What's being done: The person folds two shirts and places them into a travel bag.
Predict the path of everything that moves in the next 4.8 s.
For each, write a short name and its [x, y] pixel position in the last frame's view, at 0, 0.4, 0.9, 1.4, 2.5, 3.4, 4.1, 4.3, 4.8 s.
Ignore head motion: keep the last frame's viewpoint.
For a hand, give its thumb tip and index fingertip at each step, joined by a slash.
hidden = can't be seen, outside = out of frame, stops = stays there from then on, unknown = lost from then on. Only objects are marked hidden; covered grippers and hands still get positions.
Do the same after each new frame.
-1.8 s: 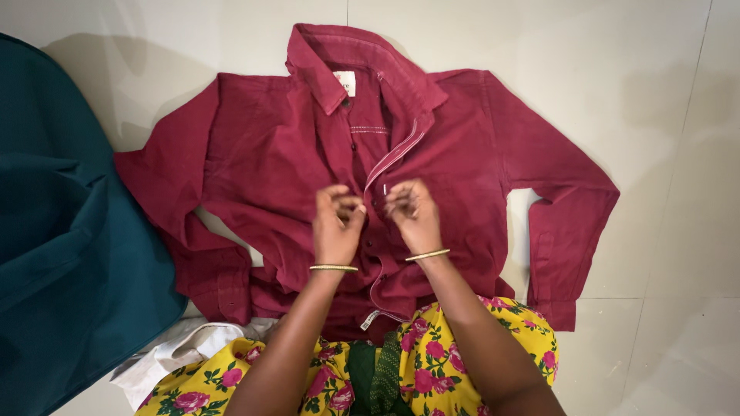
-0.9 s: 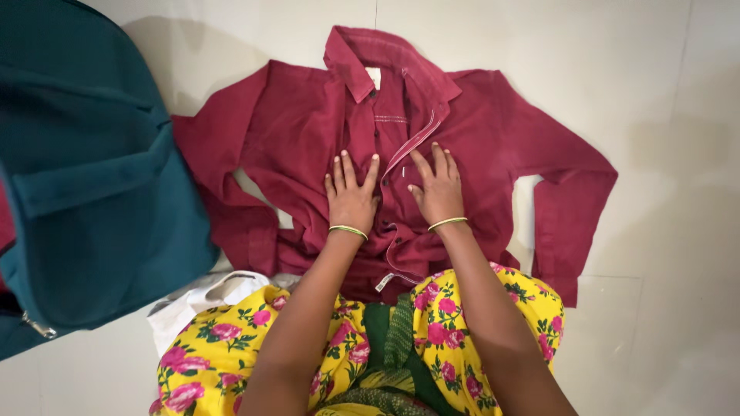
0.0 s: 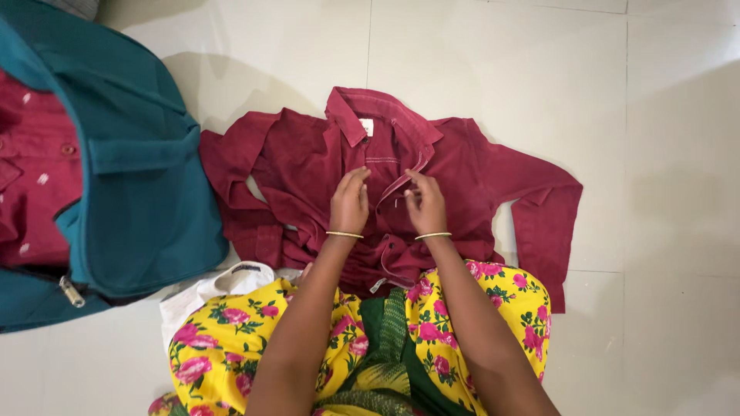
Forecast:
left hand: [362, 186]/[366, 171] [367, 185]/[361, 178] [362, 181]/[354, 180] [374, 193]/[368, 191] [376, 191]/[375, 189] [374, 193]/[372, 192] [381, 195]/[373, 192] [377, 193]/[372, 188] [372, 194]/[365, 188]
right hand: [408, 193]/[409, 172] [408, 186]/[411, 184] [411, 185]/[427, 178] [394, 196]/[410, 182] [387, 198]/[401, 184] [387, 201]/[399, 190] [384, 206]/[396, 195] [382, 205]/[395, 195] [378, 210]/[392, 199]

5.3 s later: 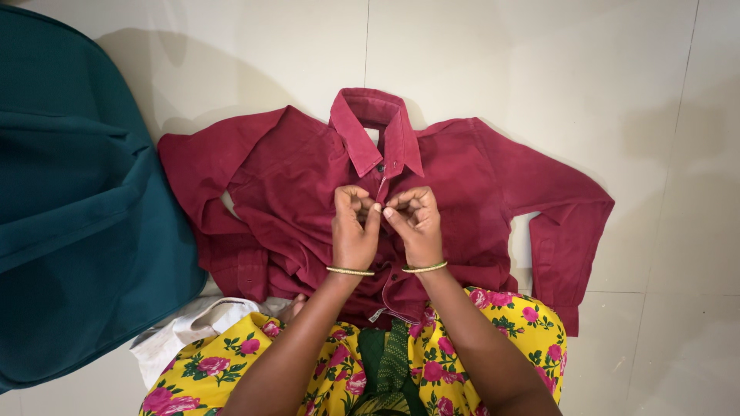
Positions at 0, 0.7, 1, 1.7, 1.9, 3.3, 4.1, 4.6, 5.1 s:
plain maroon long-sleeved shirt: [385, 229] [383, 213] [380, 209] [399, 169] [400, 163] [403, 150] [391, 129] [395, 129] [389, 158]
left hand: [377, 205]/[363, 195] [331, 174]/[314, 155] [341, 176]/[331, 149] [341, 207]/[303, 174] [361, 239]/[330, 226] [279, 216]/[242, 199] [275, 240]/[239, 211] [269, 224]/[242, 204] [212, 214]/[184, 207]
right hand: [388, 211]/[404, 199] [414, 205]/[424, 189] [380, 285]/[397, 237] [442, 174]/[411, 132] [437, 155]/[422, 118] [498, 230]/[514, 217] [467, 219]/[468, 215] [527, 230]/[517, 218] [614, 250]/[602, 238]

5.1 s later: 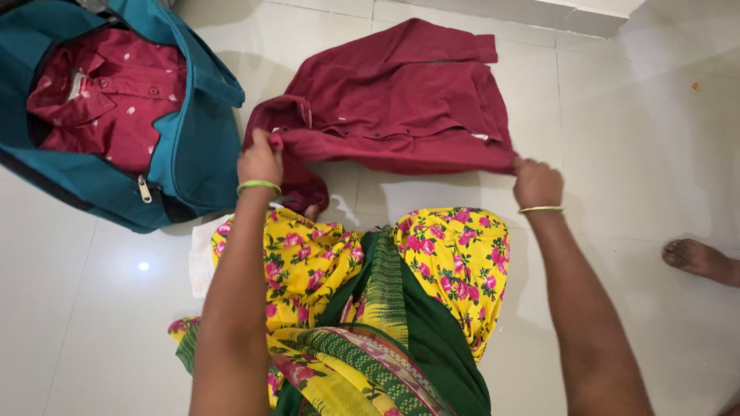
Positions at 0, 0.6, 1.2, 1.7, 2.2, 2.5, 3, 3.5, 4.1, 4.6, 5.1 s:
plain maroon long-sleeved shirt: [387, 121] [390, 106] [365, 91] [390, 226] [453, 74] [415, 109] [415, 114] [416, 111] [417, 111] [416, 120] [411, 130]
left hand: [280, 144]/[266, 136] [158, 49]/[148, 45] [294, 134]/[292, 119] [313, 184]/[337, 184] unknown
right hand: [526, 173]/[518, 169] [614, 114]/[593, 105] [481, 121]/[470, 112] [537, 193]/[524, 191] [572, 44]/[564, 29] [463, 168]/[459, 154] [456, 187]/[463, 171] [462, 185]/[468, 171] [466, 185]/[473, 172] [462, 190]/[477, 169] [455, 200]/[478, 168]

